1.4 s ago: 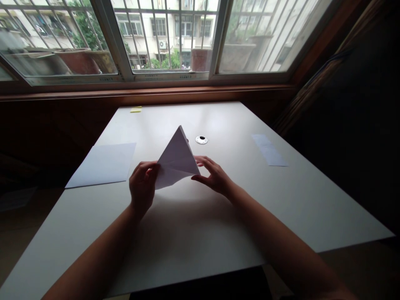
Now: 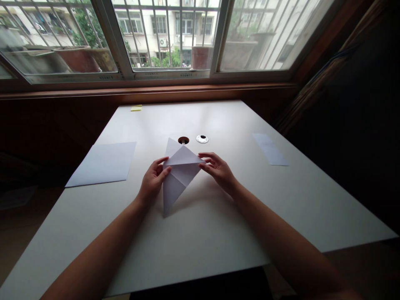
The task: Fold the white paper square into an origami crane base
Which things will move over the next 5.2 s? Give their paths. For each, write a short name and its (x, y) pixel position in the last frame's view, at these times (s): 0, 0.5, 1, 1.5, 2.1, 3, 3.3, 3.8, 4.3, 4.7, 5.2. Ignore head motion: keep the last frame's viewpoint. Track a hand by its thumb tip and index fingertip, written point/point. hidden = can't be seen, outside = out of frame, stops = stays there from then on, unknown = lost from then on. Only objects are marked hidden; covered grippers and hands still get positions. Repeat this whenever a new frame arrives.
creased white paper square: (179, 172) (178, 170) (197, 169) (185, 163) (186, 169) (187, 176) (187, 176) (187, 176) (186, 177) stops
left hand: (170, 168)/(168, 158) (166, 166)/(167, 158) (168, 166)/(168, 157) (162, 165)/(154, 148) (164, 165)/(160, 160) (178, 183)/(174, 163) (179, 185)/(176, 163) (179, 185)/(175, 163) (179, 182)/(181, 168) (179, 179)/(181, 173) (178, 180)/(182, 176)
right hand: (201, 166)/(199, 156) (199, 169)/(196, 160) (213, 159)/(211, 158) (211, 158)/(209, 152) (206, 162)/(207, 154) (197, 175)/(194, 160) (196, 177)/(192, 160) (197, 188)/(192, 163) (191, 183)/(187, 163) (189, 179)/(185, 168) (189, 177)/(188, 175)

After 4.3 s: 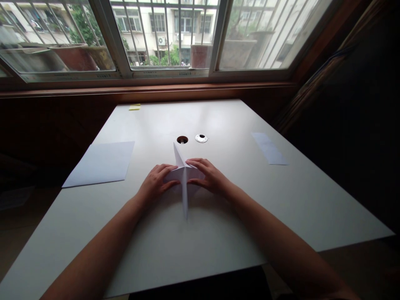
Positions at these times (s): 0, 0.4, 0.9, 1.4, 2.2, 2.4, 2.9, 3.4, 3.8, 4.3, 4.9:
creased white paper square: (184, 177) (183, 176) (182, 176) (183, 178) (182, 188) (184, 188) (184, 183) (183, 180) (182, 179) (186, 179) (186, 182)
left hand: (178, 182)/(179, 168) (177, 179)/(180, 172) (177, 179)/(181, 176) (176, 180)/(180, 178) (177, 181)/(182, 180) (177, 181)/(181, 179) (186, 194)/(183, 180) (176, 179)/(178, 175) (176, 178)/(178, 175) (173, 177)/(175, 174) (176, 181)/(183, 168)
right hand: (189, 183)/(186, 163) (187, 179)/(183, 168) (187, 177)/(186, 175) (189, 179)/(186, 177) (192, 185)/(190, 185) (191, 185)/(190, 185) (191, 178)/(189, 177) (192, 177)/(189, 174) (193, 176)/(191, 175) (200, 167)/(196, 167) (193, 179)/(186, 169)

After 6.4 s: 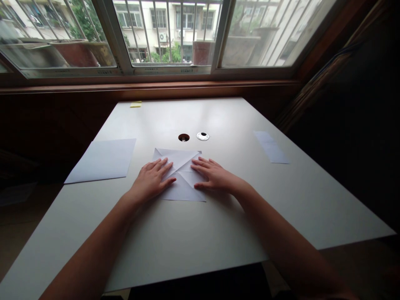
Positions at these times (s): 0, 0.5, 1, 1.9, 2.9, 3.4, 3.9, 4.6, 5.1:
creased white paper square: (179, 173) (180, 175) (180, 176) (181, 175) (182, 169) (182, 169) (175, 165) (191, 146) (187, 144)
left hand: (175, 179)/(173, 164) (176, 181)/(175, 166) (176, 182)/(175, 165) (174, 178)/(172, 163) (161, 164)/(161, 155) (160, 161)/(154, 152) (162, 161)/(152, 149) (147, 162)/(132, 144) (159, 159)/(149, 146)
right hand: (195, 187)/(190, 167) (186, 188)/(183, 166) (186, 185)/(184, 167) (191, 178)/(188, 165) (191, 185)/(187, 166) (189, 195)/(182, 165) (188, 195)/(182, 163) (214, 155)/(208, 152) (213, 155)/(207, 149)

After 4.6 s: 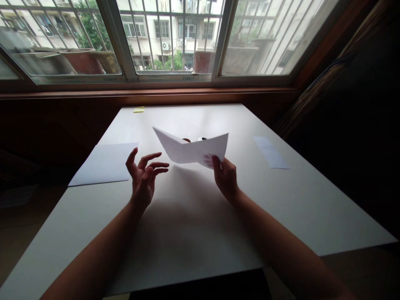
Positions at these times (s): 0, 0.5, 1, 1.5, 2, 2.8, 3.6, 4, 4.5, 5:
creased white paper square: (193, 152) (189, 150) (183, 152) (187, 159) (187, 167) (185, 178) stops
left hand: (152, 167)/(138, 150) (162, 164)/(153, 151) (164, 166)/(159, 166) (162, 166)/(159, 167) (153, 164)/(150, 162) (161, 167)/(158, 159) (180, 195)/(179, 170) (180, 195)/(179, 171) (177, 187)/(175, 169) (176, 189)/(176, 169)
right hand: (214, 160)/(209, 158) (213, 161)/(208, 155) (210, 163)/(208, 156) (213, 161)/(214, 151) (226, 154)/(224, 156) (206, 168)/(206, 153) unknown

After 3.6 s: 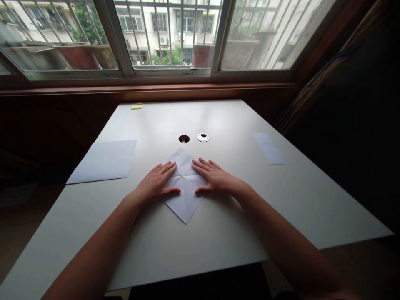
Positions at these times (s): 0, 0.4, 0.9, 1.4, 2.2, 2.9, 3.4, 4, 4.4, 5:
left hand: (179, 191)/(178, 166) (180, 191)/(178, 167) (176, 183)/(174, 165) (175, 186)/(175, 165) (174, 182)/(175, 165) (166, 170)/(168, 162) (167, 169)/(166, 161) (173, 178)/(174, 165) (172, 175)/(171, 162) (176, 184)/(175, 166)

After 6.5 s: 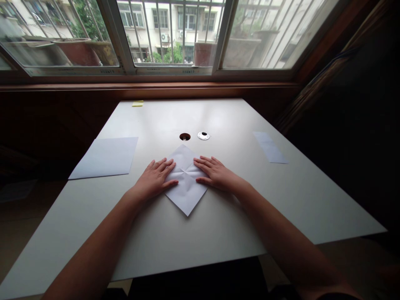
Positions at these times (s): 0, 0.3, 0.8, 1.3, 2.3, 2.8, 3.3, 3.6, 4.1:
creased white paper square: (185, 175) (185, 175) (185, 172) (184, 171) (186, 174) (185, 168) (187, 166) (188, 161) (178, 160)
left hand: (177, 182)/(177, 164) (178, 183)/(176, 164) (174, 176)/(172, 160) (171, 170)/(174, 160) (165, 161)/(162, 152) (162, 157)/(158, 149) (158, 154)/(155, 149) (149, 149)/(155, 146) (159, 155)/(169, 155)
right hand: (197, 180)/(193, 163) (198, 181)/(193, 163) (201, 170)/(198, 157) (198, 175)/(191, 165) (209, 161)/(209, 148) (211, 158)/(209, 148) (215, 154)/(213, 146) (218, 151)/(216, 145) (210, 158)/(208, 147)

